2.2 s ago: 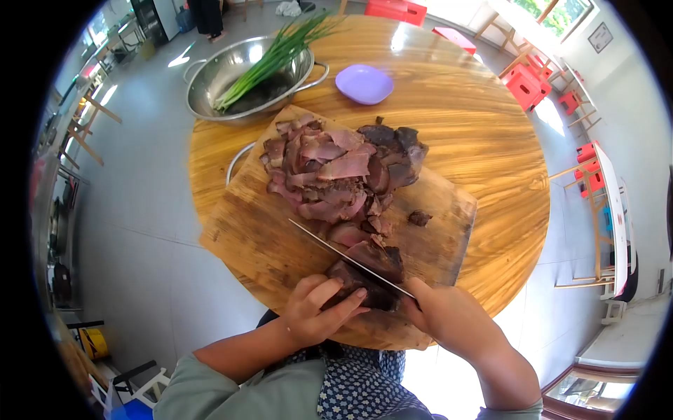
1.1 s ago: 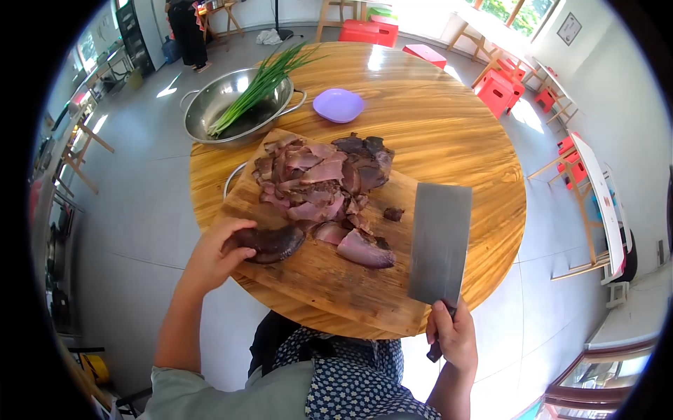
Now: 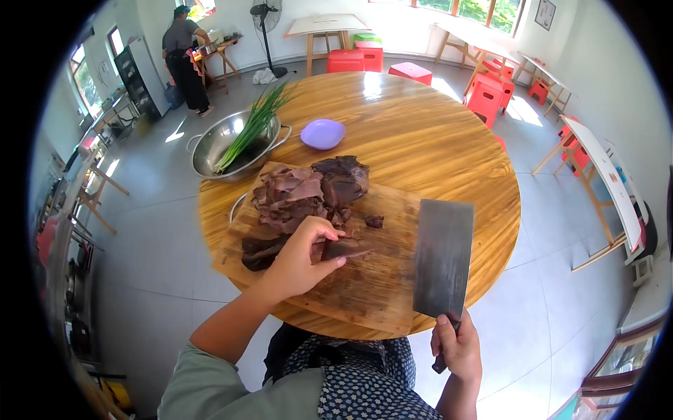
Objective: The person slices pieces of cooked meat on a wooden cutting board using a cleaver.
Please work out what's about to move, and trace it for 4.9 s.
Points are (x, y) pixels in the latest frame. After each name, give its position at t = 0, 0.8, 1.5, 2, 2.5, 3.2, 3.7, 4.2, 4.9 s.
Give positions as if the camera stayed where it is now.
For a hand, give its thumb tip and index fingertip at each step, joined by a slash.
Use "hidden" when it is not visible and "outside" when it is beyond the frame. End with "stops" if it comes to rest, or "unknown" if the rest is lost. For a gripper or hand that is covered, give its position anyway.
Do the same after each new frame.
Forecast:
steel cleaver: (444, 259) (360, 289) (355, 299) (369, 310) (340, 287) (332, 282) (346, 250) (341, 287) (357, 303)
purplish-pink piece of meat: (343, 249) (340, 294) (347, 295) (347, 296) (346, 295) (346, 292) (349, 290) (343, 296) (346, 299)
left hand: (341, 265)/(337, 242) (334, 302)/(333, 283) (333, 308)/(334, 294) (334, 307)/(335, 294) (336, 308)/(337, 294) (335, 306)/(338, 289) (335, 303)/(338, 281) (336, 306)/(338, 287) (337, 308)/(336, 292)
right hand: (440, 317)/(437, 313) (409, 337)/(420, 333) (401, 338)/(410, 336) (415, 348)/(421, 345) (394, 327)/(401, 323) (382, 316)/(389, 310) (393, 283)/(405, 278) (391, 330)/(403, 325) (407, 335)/(413, 332)

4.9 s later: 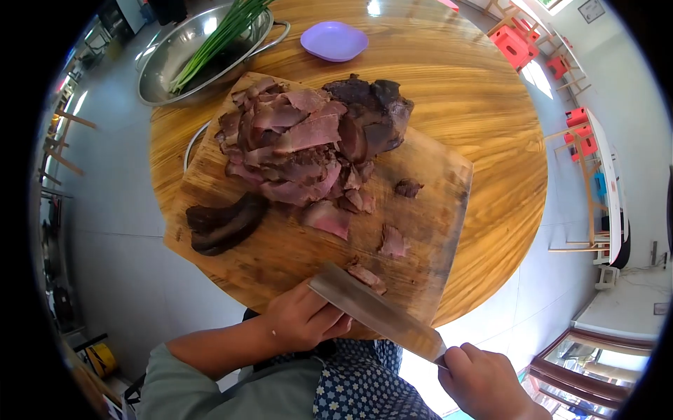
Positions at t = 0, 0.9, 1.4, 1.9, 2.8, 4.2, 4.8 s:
steel cleaver: (376, 312) (315, 265) (376, 286) (369, 307) (341, 242) (319, 270) (361, 294)
purplish-pink piece of meat: (352, 291) (356, 298) (361, 295) (355, 297) (364, 298) (350, 291) (354, 301)
right hand: (442, 367)/(449, 365) (403, 320)/(409, 310) (440, 353)/(453, 345) (429, 366)/(440, 363) (408, 305)/(421, 294) (393, 329)/(405, 321) (427, 356)/(440, 350)

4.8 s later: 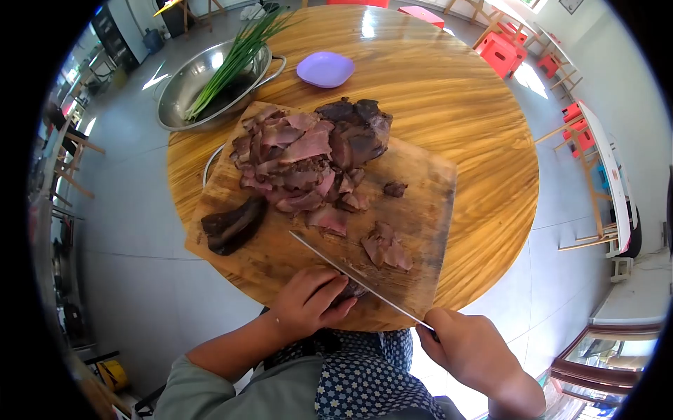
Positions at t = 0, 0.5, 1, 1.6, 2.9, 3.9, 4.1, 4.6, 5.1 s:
steel cleaver: (355, 277) (386, 309) (313, 264) (368, 273) (380, 305) (367, 259) (359, 277) (377, 303) (307, 250)
right hand: (419, 333)/(431, 328) (450, 360)/(457, 357) (377, 313)/(389, 303) (427, 330)/(441, 326) (449, 354)/(446, 337) (426, 324)/(439, 316) (421, 340)/(436, 338) (440, 359)/(450, 356) (373, 302)/(386, 293)

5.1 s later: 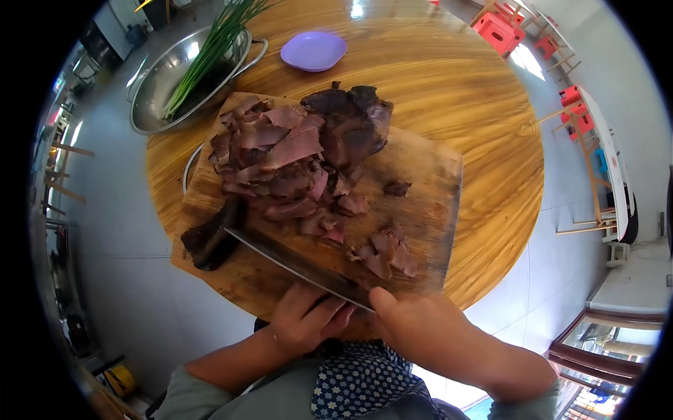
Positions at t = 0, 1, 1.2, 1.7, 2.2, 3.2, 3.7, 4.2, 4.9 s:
steel cleaver: (301, 266) (378, 319) (376, 318) (293, 264) (360, 289) (333, 287) (358, 265) (344, 300) (316, 285)
right hand: (377, 320)/(390, 308) (442, 376)/(447, 360) (442, 371)/(453, 368) (374, 312)/(384, 304) (423, 361)/(439, 356) (393, 348)/(406, 340) (422, 344)/(433, 333) (403, 372)/(419, 364) (380, 346)/(396, 337)

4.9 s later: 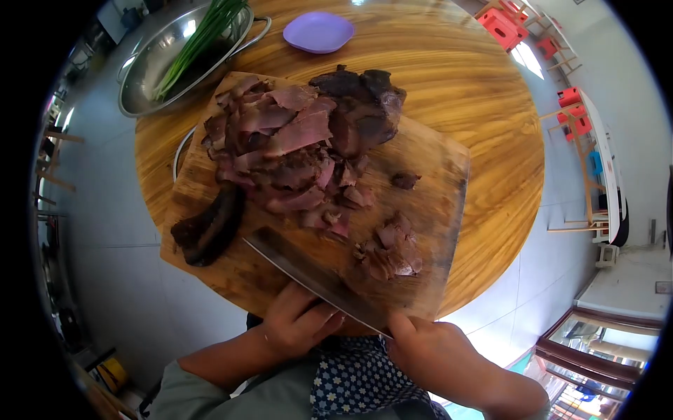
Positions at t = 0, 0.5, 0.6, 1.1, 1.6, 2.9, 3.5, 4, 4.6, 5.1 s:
steel cleaver: (318, 281) (362, 276) (364, 288) (371, 321) (344, 302) (352, 311) (333, 292) (363, 247) (356, 305) (364, 331)
right hand: (386, 346)/(402, 336) (424, 360)/(438, 347) (420, 369)/(435, 358) (422, 388)/(435, 383) (408, 370)/(415, 360) (410, 383)/(424, 375) (395, 359)/(408, 352) (423, 340)/(439, 331) (409, 380)/(426, 377) (418, 397)/(429, 391)

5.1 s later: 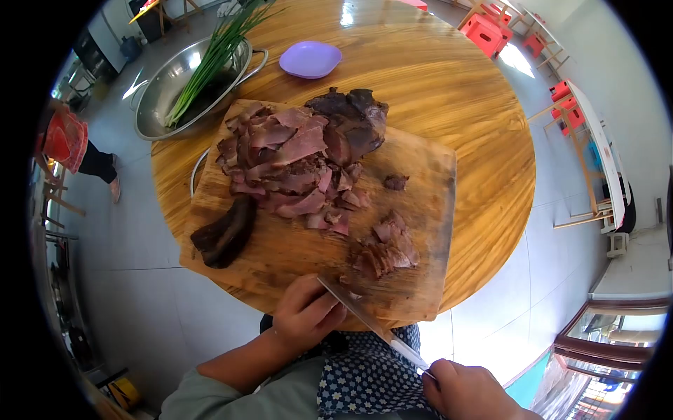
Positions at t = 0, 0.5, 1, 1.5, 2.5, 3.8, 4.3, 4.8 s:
steel cleaver: (368, 320) (339, 289) (345, 224) (361, 292) (365, 315) (347, 239) (354, 296) (356, 312)
right hand: (424, 382)/(435, 375) (400, 349)/(409, 343) (404, 308)/(419, 297) (411, 364)/(428, 360) (418, 372)/(430, 369) (409, 321)/(423, 312) (409, 364)/(425, 360) (416, 369)/(424, 361)

